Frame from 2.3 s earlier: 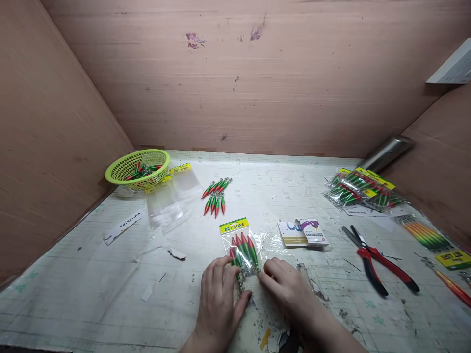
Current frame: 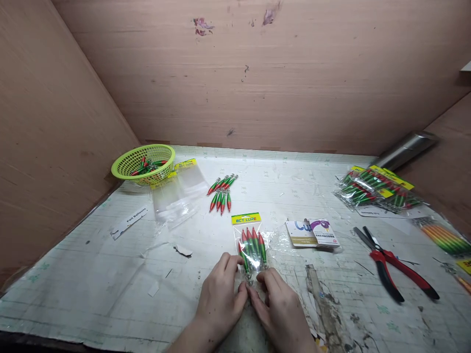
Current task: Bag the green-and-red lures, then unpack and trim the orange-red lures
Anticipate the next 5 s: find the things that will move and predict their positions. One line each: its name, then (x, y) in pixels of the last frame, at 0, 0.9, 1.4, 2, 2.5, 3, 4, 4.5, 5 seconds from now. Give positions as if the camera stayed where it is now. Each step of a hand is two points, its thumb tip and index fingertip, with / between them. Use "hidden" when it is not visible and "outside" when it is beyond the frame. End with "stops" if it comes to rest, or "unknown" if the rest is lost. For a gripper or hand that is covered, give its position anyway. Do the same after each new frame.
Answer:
filled lure bag with yellow header: (250, 246) (253, 246) (253, 245) (265, 232) (267, 238) (265, 207) (260, 229) (261, 226) (260, 224)
left hand: (237, 285)/(246, 270) (237, 271)/(244, 280) (226, 278)/(252, 284) (253, 207)/(250, 215) (254, 213)/(253, 218) (255, 222)/(256, 228) (251, 257)/(255, 266) (253, 256)/(256, 264) (246, 240)/(249, 248)
right hand: (256, 284)/(255, 288) (257, 279)/(259, 294) (290, 283)/(278, 281) (299, 218)/(302, 228) (292, 223)/(288, 232) (291, 233)/(287, 241) (287, 263)/(294, 270) (293, 263)/(273, 255) (279, 238)/(279, 246)

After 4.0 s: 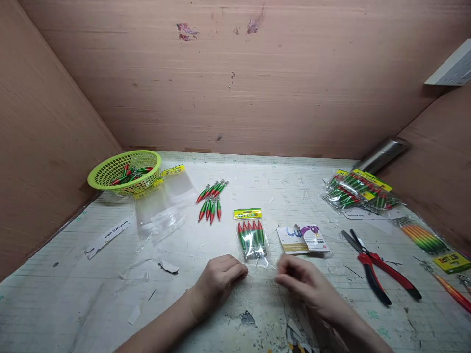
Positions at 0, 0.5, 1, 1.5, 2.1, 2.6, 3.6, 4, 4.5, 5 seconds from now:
filled lure bag with yellow header: (251, 239) (251, 236) (250, 234) (252, 229) (252, 229) (252, 228) (371, 177) (367, 180) stops
white and purple cardboard holder: (302, 240) (302, 240) (302, 240) (302, 240) (302, 240) (302, 240) (315, 242) (278, 257) (219, 279) (207, 255)
left hand: (242, 270)/(246, 279) (244, 269)/(248, 278) (237, 251)/(240, 259) (239, 240)/(239, 247) (240, 232)/(241, 241) (234, 229)/(235, 233) (292, 258)/(287, 226) (290, 283)/(294, 266) (228, 293)/(215, 260) (199, 270)/(210, 233)
right hand: (279, 275)/(286, 281) (285, 274)/(265, 267) (270, 247)/(271, 256) (267, 238)/(269, 247) (266, 235)/(268, 244) (262, 224)/(265, 231) (361, 177)/(359, 179) (242, 207)/(243, 212) (209, 211)/(216, 205) (244, 236)/(239, 229)

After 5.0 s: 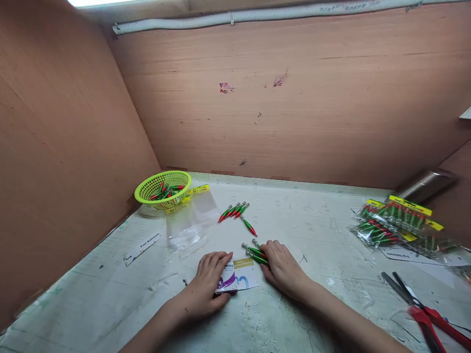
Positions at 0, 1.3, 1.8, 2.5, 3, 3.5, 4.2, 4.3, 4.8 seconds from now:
white and purple cardboard holder: (237, 276) (266, 291) stops
green-and-red lure: hidden (281, 296) (277, 307) stops
green-and-red lure: hidden (279, 260) (289, 279) (279, 299) stops
green-and-red lure: hidden (280, 246) (280, 246) (288, 284) (276, 290) stops
green-and-red lure: (249, 227) (249, 227) (249, 227) (249, 227) (249, 224) (279, 279) (275, 279) stops
green-and-red lure: (241, 210) (241, 210) (241, 210) (241, 210) (241, 210) (241, 210) (242, 210) (255, 220) (274, 273)
left hand: (221, 293)/(232, 255) (265, 324)/(263, 271) (264, 323)/(263, 271) (266, 320)/(264, 271) (267, 322)/(264, 270) (265, 320)/(264, 270) (268, 327)/(265, 271) (267, 325)/(264, 272) (266, 323)/(265, 272)
right hand: (266, 262)/(260, 254) (292, 293)/(292, 295) (300, 279)/(301, 282) (300, 284)/(302, 290) (256, 229)/(255, 230) (294, 284)/(290, 289) (244, 219)/(244, 220) (256, 226)/(255, 225) (275, 275)/(269, 273)

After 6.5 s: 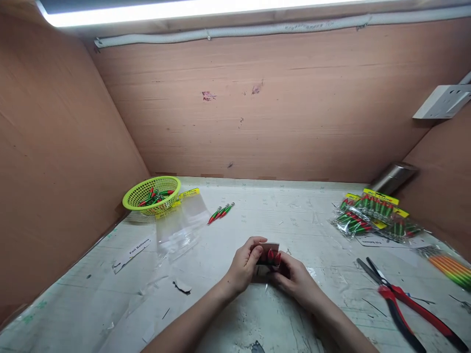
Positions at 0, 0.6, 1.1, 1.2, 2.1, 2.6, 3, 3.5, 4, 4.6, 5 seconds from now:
white and purple cardboard holder: (267, 259) (270, 256) (269, 253) (268, 253) (263, 260) (261, 260) (263, 261) (263, 261) (272, 275) (282, 290) (279, 295)
clear plastic bag with yellow header: (174, 229) (174, 229) (174, 229) (174, 229) (174, 229) (174, 229) (172, 224) (179, 223) (230, 240) (235, 245) (238, 240)
green-and-red lure: hidden hidden hidden hidden hidden (249, 253) (250, 253) (250, 249) (257, 262) (264, 276) (261, 286)
green-and-red lure: hidden hidden hidden hidden hidden (255, 252) (257, 252) (257, 248) (264, 260) (272, 274) (268, 283)
green-and-red lure: hidden hidden hidden hidden hidden (261, 252) (263, 252) (264, 250) (272, 262) (281, 276) (275, 282)
green-and-red lure: hidden hidden hidden hidden hidden (267, 253) (269, 252) (271, 249) (279, 260) (288, 272) (281, 276)
green-and-red lure: hidden hidden hidden hidden hidden (273, 255) (275, 254) (279, 254) (287, 264) (297, 275) (290, 274)
left hand: (260, 246)/(266, 245) (262, 244)/(260, 227) (268, 245)/(275, 248) (267, 243)/(273, 248) (273, 262)/(259, 257) (189, 206)/(183, 205) (181, 202)/(176, 203) (184, 212)/(184, 212) (237, 243)/(246, 247) (247, 253)/(259, 252) (247, 256)/(262, 252)
right hand: (273, 273)/(266, 264) (275, 267)/(271, 259) (277, 255)/(278, 258) (277, 253)/(277, 258) (266, 276)/(264, 269) (265, 267)/(257, 255) (267, 267)/(259, 255) (270, 267)/(258, 253) unknown

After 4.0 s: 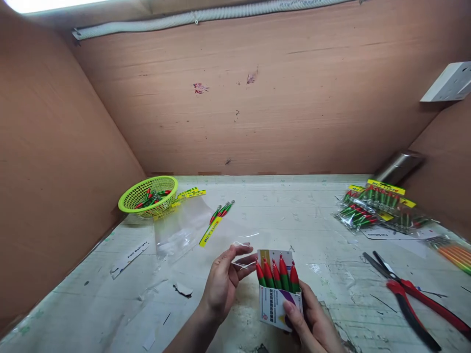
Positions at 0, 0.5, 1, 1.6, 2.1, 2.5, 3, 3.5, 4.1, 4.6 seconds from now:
white and purple cardboard holder: (276, 276) (287, 292) (284, 298) (279, 298) (285, 298) (290, 300) (294, 300) (296, 286) (291, 280) (285, 268)
clear plastic bag with yellow header: (230, 241) (235, 246) (238, 242) (233, 241) (231, 246) (244, 247) (249, 251) (254, 258) (255, 281) (251, 283)
green-and-red lure: (259, 263) (268, 277) (264, 289) (260, 292) (267, 296) (273, 302) (277, 305) (279, 293) (283, 300) (279, 292)
green-and-red lure: (267, 261) (276, 275) (272, 286) (267, 287) (274, 288) (276, 293) (279, 295) (279, 285) (279, 291) (274, 285)
green-and-red lure: (275, 263) (285, 276) (279, 284) (274, 285) (281, 284) (281, 284) (283, 286) (280, 275) (277, 281) (271, 276)
green-and-red lure: (283, 260) (292, 272) (285, 277) (280, 278) (284, 276) (284, 276) (285, 277) (280, 267) (274, 272) (268, 267)
green-and-red lure: (292, 265) (303, 277) (295, 276) (289, 277) (292, 271) (291, 269) (292, 269) (284, 258) (273, 263) (264, 257)
left hand: (237, 245)/(247, 248) (247, 255)/(261, 252) (248, 259)/(264, 253) (246, 257)/(258, 253) (247, 261)/(259, 251) (252, 268)/(264, 253) (251, 270)/(261, 254) (271, 279)/(285, 285) (294, 329)/(271, 255) (278, 297)/(260, 250)

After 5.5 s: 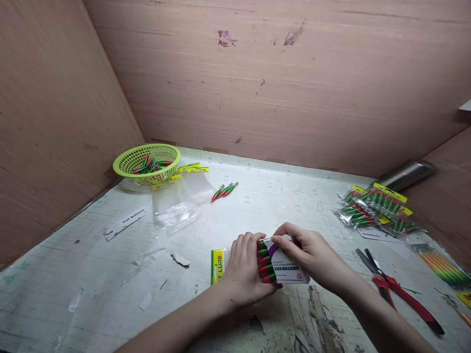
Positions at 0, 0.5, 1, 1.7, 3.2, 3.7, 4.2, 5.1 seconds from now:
white and purple cardboard holder: (283, 261) (281, 257) (271, 261) (276, 256) (277, 253) (275, 241) (274, 249) (283, 246)
clear plastic bag with yellow header: (249, 265) (244, 268) (233, 269) (234, 268) (241, 284) (252, 275) (251, 302) (219, 288)
green-and-red lure: (269, 279) (271, 278) hidden hidden (269, 276) (271, 266) (279, 282) (275, 264)
green-and-red lure: (266, 272) (268, 270) hidden hidden (263, 272) (263, 264) (269, 285) (268, 260)
green-and-red lure: (265, 262) (266, 261) hidden hidden hidden hidden hidden (272, 251)
left hand: (276, 281)/(266, 240) (268, 282)/(264, 234) (266, 282)/(260, 235) (265, 273)/(264, 253) (271, 265)/(266, 246) (257, 234)/(254, 242) (248, 299)/(287, 266) (242, 269)/(243, 248)
right hand: (274, 234)/(277, 245) (272, 231)/(278, 243) (269, 238)/(269, 240) (274, 237)/(274, 242) (272, 233)/(271, 232) (271, 217)/(273, 214) (266, 221)/(265, 218) (282, 221)/(283, 227)

